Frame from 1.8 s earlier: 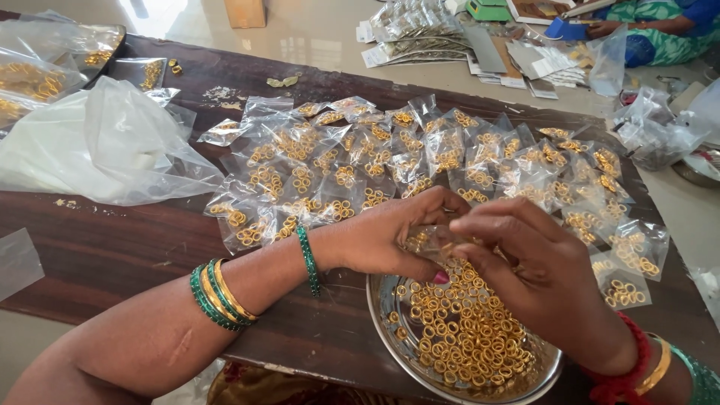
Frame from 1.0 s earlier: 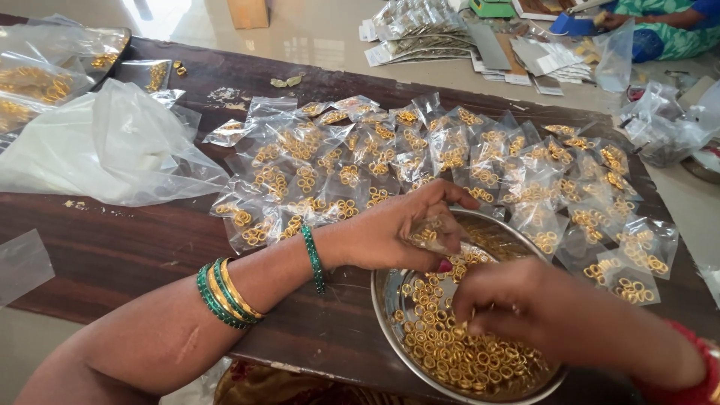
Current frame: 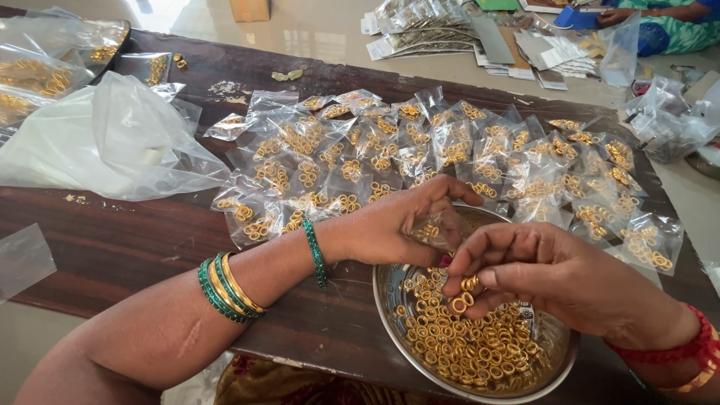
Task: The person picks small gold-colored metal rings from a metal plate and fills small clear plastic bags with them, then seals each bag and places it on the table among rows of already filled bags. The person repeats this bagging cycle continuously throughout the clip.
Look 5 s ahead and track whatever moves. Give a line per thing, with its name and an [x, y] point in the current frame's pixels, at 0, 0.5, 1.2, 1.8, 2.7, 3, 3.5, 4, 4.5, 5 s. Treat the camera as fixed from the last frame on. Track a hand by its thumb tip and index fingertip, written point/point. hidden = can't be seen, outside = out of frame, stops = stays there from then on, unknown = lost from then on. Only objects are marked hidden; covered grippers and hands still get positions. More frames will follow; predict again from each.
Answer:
small clear plastic bag with gold rings: [430, 231] [429, 231] [435, 242] [464, 226] [202, 226] stops
small clear plastic bag: hidden hidden hidden hidden [329, 246] [329, 246] [363, 226] [488, 196] [492, 215] [480, 227]
pinch of small gold rings: [465, 294] [484, 282] hidden hidden hidden hidden hidden hidden hidden hidden
left hand: [442, 265]/[480, 200] [441, 267]/[482, 203] [449, 282]/[477, 210] [450, 232]/[451, 210] [199, 202]/[193, 180] [313, 271]/[313, 241] [346, 235]/[338, 230] [460, 182]/[464, 194] [463, 217]/[454, 217] [462, 232]/[449, 226]
right hand: [482, 271]/[456, 270] [481, 306]/[465, 297] [482, 255]/[467, 228] [492, 238]/[486, 223] [476, 257]/[470, 234] [474, 260]/[468, 238] [475, 260]/[469, 236] [508, 217]/[498, 209] [506, 219]/[506, 175] [480, 250]/[480, 235]

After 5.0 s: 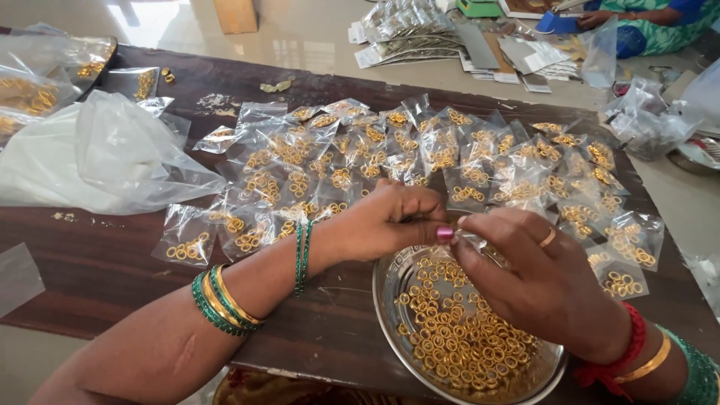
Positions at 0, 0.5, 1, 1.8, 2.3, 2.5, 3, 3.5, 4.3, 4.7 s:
small clear plastic bag: [462, 234] [456, 229] [441, 258] [438, 244] [438, 238] [432, 231] [430, 226] [431, 231] stops
left hand: [447, 238]/[435, 233] [449, 234]/[428, 228] [444, 268]/[494, 208] [438, 263]/[449, 226] [445, 262]/[461, 221] [445, 256]/[466, 212] [445, 253]/[468, 208] [438, 260]/[463, 215] [438, 261]/[469, 223] [444, 264]/[471, 226]
right hand: [464, 256]/[463, 242] [450, 274]/[448, 245] [457, 283]/[434, 255] [473, 259]/[439, 241] [485, 252]/[464, 247] [504, 268]/[490, 262] [461, 372]/[435, 357] [468, 271]/[458, 257] [442, 348]/[417, 321] [461, 359]/[433, 344]

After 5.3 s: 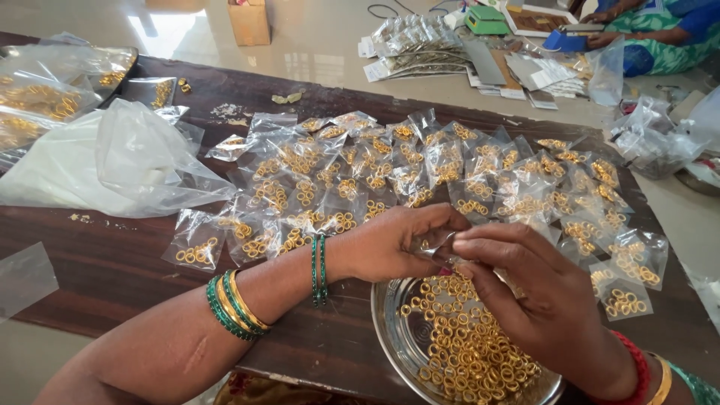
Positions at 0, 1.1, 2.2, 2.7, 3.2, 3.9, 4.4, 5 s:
pinch of small gold rings: hidden hidden hidden hidden hidden hidden [456, 276] [457, 247]
left hand: [445, 276]/[466, 237] [445, 271]/[471, 238] [441, 283]/[463, 252] [441, 276]/[470, 249] [437, 280]/[463, 247] [442, 277]/[468, 249] [438, 277]/[463, 245] [445, 282]/[461, 243]
right hand: [465, 271]/[463, 252] [468, 394]/[463, 387] [479, 257]/[473, 245] [467, 363]/[451, 351] [460, 273]/[456, 253] [468, 375]/[449, 365] [467, 289]/[460, 276] [466, 258]/[462, 237]

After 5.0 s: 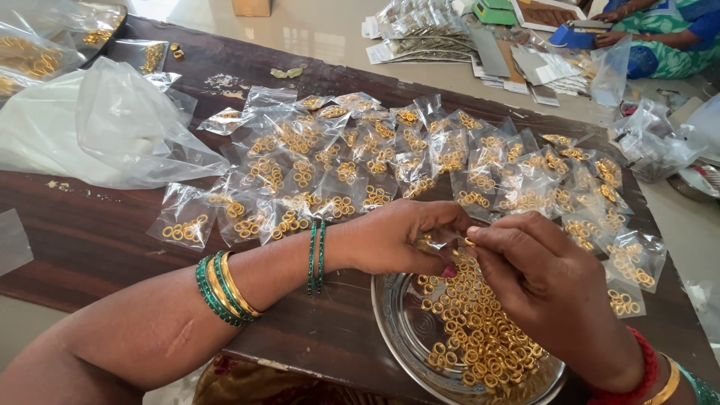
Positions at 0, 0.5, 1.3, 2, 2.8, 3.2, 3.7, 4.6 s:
small clear plastic bag: [438, 242] [438, 239] [440, 241] [437, 240] [438, 241] [439, 240] [439, 242] [451, 235]
left hand: [451, 277]/[470, 238] [453, 273]/[473, 238] [452, 274]/[474, 235] [453, 273]/[477, 235] [455, 274]/[478, 240] [453, 270]/[478, 240] [453, 278]/[471, 236] [456, 217]/[463, 222]
right hand: [477, 254]/[476, 232] [477, 255]/[477, 231] [475, 257]/[483, 229] [472, 268]/[465, 243] [475, 382]/[459, 372] [455, 350]/[456, 341] [480, 257]/[481, 244] [469, 256]/[485, 214]

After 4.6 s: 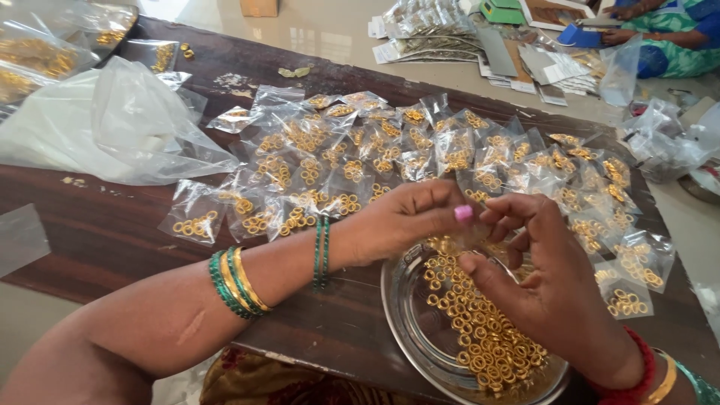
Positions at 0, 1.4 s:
small clear plastic bag: [456, 234] [226, 178]
left hand: [461, 217]/[468, 221] [223, 159]/[218, 154]
right hand: [474, 255]/[490, 213] [476, 269]/[470, 256]

